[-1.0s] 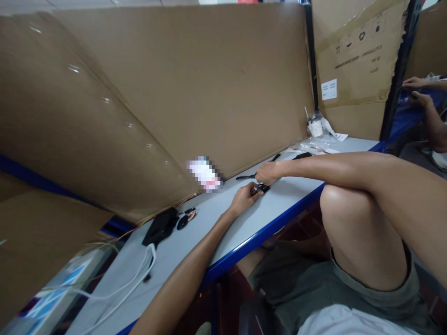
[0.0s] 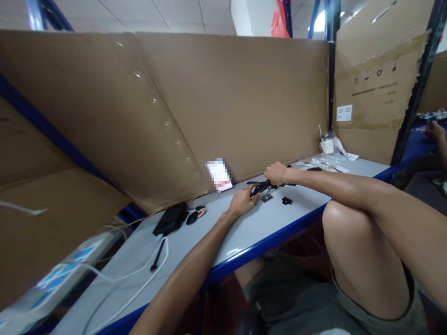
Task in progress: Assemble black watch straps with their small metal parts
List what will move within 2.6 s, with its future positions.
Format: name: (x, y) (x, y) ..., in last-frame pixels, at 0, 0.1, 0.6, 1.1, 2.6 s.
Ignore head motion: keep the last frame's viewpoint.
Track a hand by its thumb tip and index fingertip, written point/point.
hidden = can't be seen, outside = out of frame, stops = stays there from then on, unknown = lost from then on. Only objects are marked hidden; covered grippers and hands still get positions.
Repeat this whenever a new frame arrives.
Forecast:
black watch with strap: (258, 188) (256, 188) (246, 188) (243, 187) (248, 187)
left hand: (259, 194)/(258, 186) (257, 193)/(255, 185) (246, 192)/(244, 190) (242, 191)/(238, 192) (243, 185)/(242, 192)
right hand: (271, 179)/(270, 178) (269, 178)/(269, 177) (275, 184)/(272, 182) (265, 189)/(263, 187) (296, 178)/(292, 176)

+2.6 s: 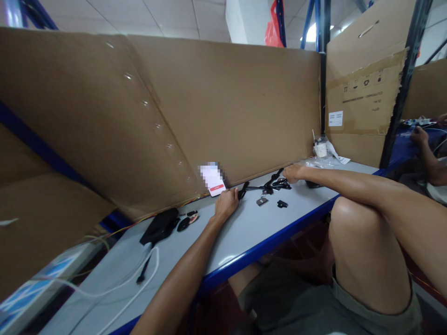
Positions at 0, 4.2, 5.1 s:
black watch with strap: (243, 191) (247, 195) (253, 194)
left hand: (238, 190)/(237, 196) (241, 196)/(246, 194) (253, 198)/(252, 194)
right hand: (291, 181)/(287, 179) (253, 205)/(253, 207) unknown

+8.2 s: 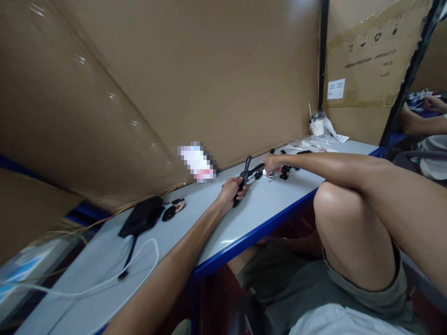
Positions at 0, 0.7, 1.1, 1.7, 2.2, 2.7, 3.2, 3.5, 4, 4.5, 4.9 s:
small square metal part: (271, 176) (270, 179) (269, 180) (268, 182) (267, 181) (267, 171) (253, 177) (254, 171) (253, 174) stops
left hand: (245, 178)/(246, 179) (246, 179)/(245, 180) (245, 179)/(246, 180) (247, 176)/(244, 179) (245, 175)/(247, 180) (241, 172)/(243, 178) (237, 170)/(247, 177) (239, 172)/(242, 178) (251, 174)/(245, 179) stops
right hand: (267, 178)/(270, 174) (270, 180)/(271, 180) (268, 183)/(270, 182) (264, 187)/(269, 182) (265, 186)/(268, 179) (256, 164)/(258, 171) (251, 170)/(254, 170) stops

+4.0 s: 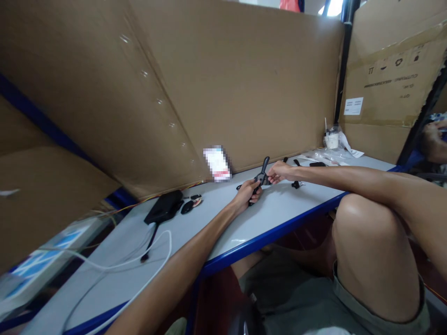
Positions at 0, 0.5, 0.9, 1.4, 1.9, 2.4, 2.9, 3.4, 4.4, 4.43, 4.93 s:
small square metal part: (266, 180) (266, 180) (264, 181) (253, 178) (253, 178) hidden hidden hidden hidden hidden hidden
left hand: (264, 180)/(259, 184) (264, 178)/(258, 185) (263, 178)/(257, 184) (255, 181)/(255, 183) (255, 182)/(256, 183) (256, 181)/(256, 184) (258, 179)/(257, 186) (261, 183)/(259, 187) (265, 181)/(260, 186) (265, 181)/(259, 186) (256, 177)/(251, 183)
right hand: (268, 175)/(267, 176) (267, 175)/(265, 176) (267, 175)/(266, 176) (281, 175)/(279, 173) (269, 184)/(270, 189) (280, 168)/(280, 171) (264, 181)/(266, 183) (267, 180)/(263, 179) (273, 180)/(261, 179) (272, 180)/(261, 179) (275, 175)/(275, 175)

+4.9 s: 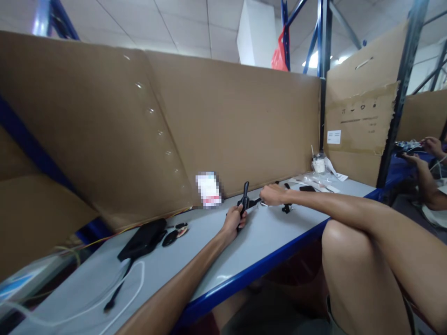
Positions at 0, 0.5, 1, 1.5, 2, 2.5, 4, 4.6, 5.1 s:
black watch with strap: (244, 204) (244, 201) (249, 205) (252, 210) (250, 213) stops
left hand: (247, 202)/(242, 209) (248, 201)/(243, 208) (253, 204)/(247, 209) (254, 209)/(251, 212) (254, 209)/(254, 211) (255, 209)/(255, 211) (255, 216)/(252, 212) (253, 217)/(248, 213) (253, 217)/(248, 213)

